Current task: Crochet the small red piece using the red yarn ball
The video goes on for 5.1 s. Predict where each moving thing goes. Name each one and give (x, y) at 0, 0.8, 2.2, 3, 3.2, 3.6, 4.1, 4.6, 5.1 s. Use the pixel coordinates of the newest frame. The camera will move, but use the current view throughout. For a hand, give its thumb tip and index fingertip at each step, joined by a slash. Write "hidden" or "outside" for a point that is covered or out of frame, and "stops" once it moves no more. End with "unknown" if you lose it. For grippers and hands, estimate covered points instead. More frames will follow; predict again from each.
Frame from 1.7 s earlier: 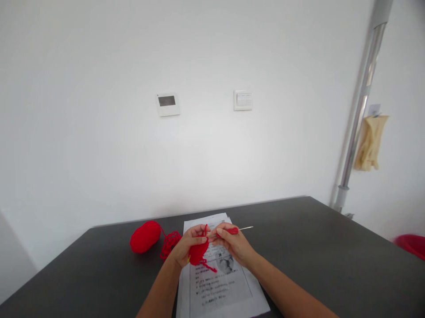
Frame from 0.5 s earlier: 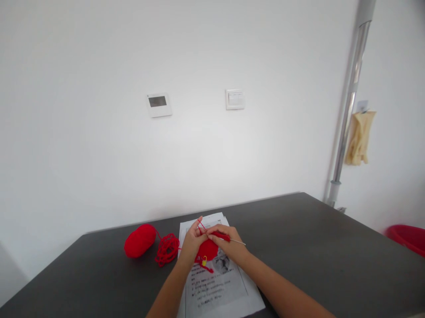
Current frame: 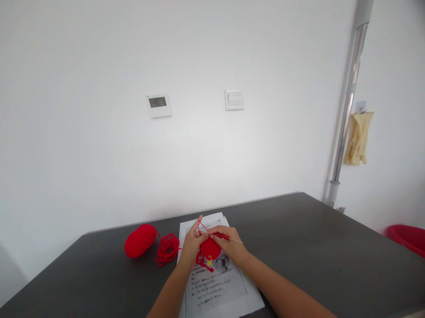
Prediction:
small red crochet piece with yellow stitch marker: (210, 248) (227, 225) (212, 252) (214, 245) (215, 246) (208, 245) (206, 247) (208, 248) (204, 255)
crochet hook with red handle: (224, 237) (245, 218) (226, 231) (228, 229) (228, 230) (227, 230) (227, 230) (226, 233) (230, 228)
left hand: (211, 233)/(202, 216) (180, 223)/(179, 219) (197, 221)/(199, 217) (212, 230)/(216, 230) (214, 236)/(216, 228) (211, 234)/(211, 226) (211, 237)/(212, 228) (211, 237)/(211, 227) (210, 243)/(213, 233)
right hand: (210, 236)/(207, 236) (230, 212)/(227, 209) (211, 237)/(211, 235) (212, 231)/(213, 230) (212, 231)/(212, 231) (212, 230)/(211, 231) (212, 233)/(211, 234) (212, 235)/(209, 235) (216, 234)/(213, 235)

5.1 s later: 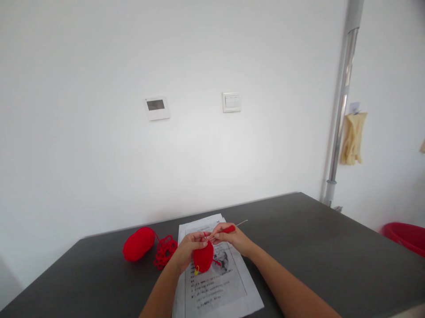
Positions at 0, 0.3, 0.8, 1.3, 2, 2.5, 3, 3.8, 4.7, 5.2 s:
crochet hook with red handle: (229, 229) (231, 228) (228, 236) (226, 238) (215, 250) (216, 249) (224, 235) (214, 255) (215, 254) (221, 246)
left hand: (210, 244)/(212, 234) (210, 249)/(214, 240) (211, 254)/(214, 244) (207, 252)/(211, 243) (207, 235)/(206, 231) (206, 233)/(205, 229) (207, 242)/(207, 235) (203, 230)/(204, 227) (205, 228)/(205, 224) (209, 234)/(207, 226)
right hand: (215, 236)/(213, 236) (216, 238)/(215, 239) (214, 249)/(214, 248) (213, 248)/(212, 250) (208, 248)/(205, 252) (208, 245)/(205, 248) (210, 238)/(208, 242) (205, 249)/(201, 249) (205, 248)/(201, 247) (209, 238)/(205, 242)

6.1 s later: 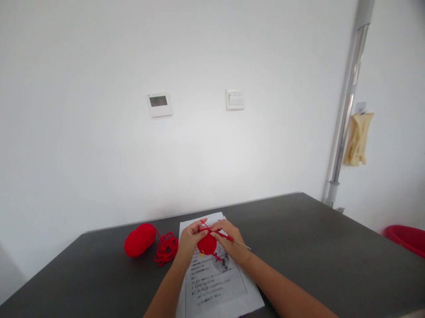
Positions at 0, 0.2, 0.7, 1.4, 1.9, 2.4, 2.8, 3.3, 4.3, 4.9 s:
small red crochet piece with yellow stitch marker: (207, 244) (206, 243) (201, 241) (197, 242) (199, 244) (201, 242) (205, 244) (205, 244) (204, 243) (206, 248)
crochet hook with red handle: (228, 238) (228, 239) (227, 233) (231, 227) (229, 232) (231, 230) (230, 237) (228, 232) (229, 228) (232, 227)

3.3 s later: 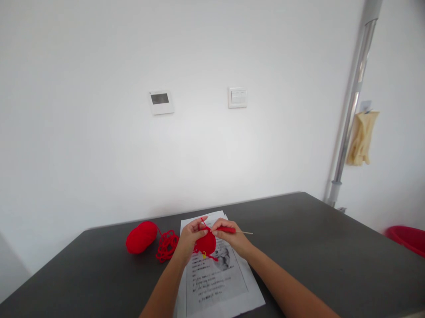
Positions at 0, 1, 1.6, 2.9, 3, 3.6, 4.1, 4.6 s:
crochet hook with red handle: (229, 231) (230, 226) (234, 225) (222, 249) (223, 248) (227, 248) (226, 250) (225, 252)
left hand: (210, 231)/(208, 217) (208, 231)/(208, 220) (210, 235)/(211, 225) (205, 223)/(206, 220) (209, 226)/(208, 223) (213, 233)/(212, 225) (207, 225)/(210, 225) (205, 225)/(207, 227)
right hand: (212, 230)/(213, 234) (215, 227)/(212, 227) (218, 230)/(216, 232) (210, 240)/(206, 242) (211, 238)/(206, 240) (213, 239)/(207, 239) (212, 241)/(206, 242) (211, 242)/(205, 241)

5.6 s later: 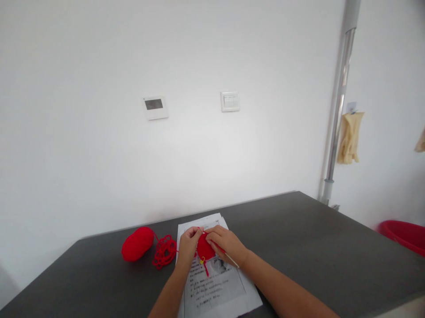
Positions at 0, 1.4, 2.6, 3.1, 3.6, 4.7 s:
small red crochet piece with yellow stitch marker: (205, 247) (204, 248) (198, 249) (198, 249) (196, 247) (201, 250)
crochet hook with red handle: (222, 250) (224, 237) (229, 226) (228, 226) (226, 239) (224, 236)
left hand: (202, 226)/(204, 226) (208, 236)/(206, 227) (203, 237)/(205, 229) (203, 238)/(204, 231) (202, 236)/(203, 233) (207, 237)/(208, 224)
right hand: (209, 241)/(204, 243) (212, 237)/(211, 240) (216, 227)/(218, 231) (214, 228)/(217, 231) (208, 237)/(205, 238) (208, 234)/(206, 236)

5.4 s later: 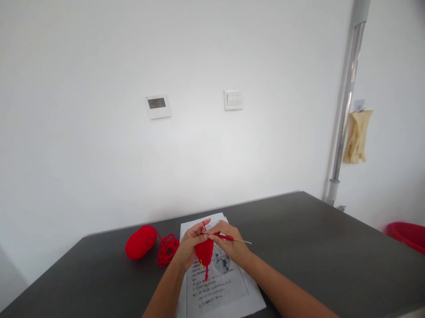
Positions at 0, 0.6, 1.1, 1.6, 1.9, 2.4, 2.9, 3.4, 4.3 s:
small red crochet piece with yellow stitch marker: (205, 250) (206, 247) (207, 241) (206, 242) (203, 249) (202, 248) (200, 250) (193, 246) (192, 249)
crochet hook with red handle: (227, 238) (228, 240) (227, 244) (227, 247) (226, 247) (226, 242) (228, 238) stops
left hand: (210, 237)/(210, 220) (212, 232)/(210, 217) (209, 226)/(209, 225) (208, 227)/(208, 227) (203, 225)/(208, 224) unknown

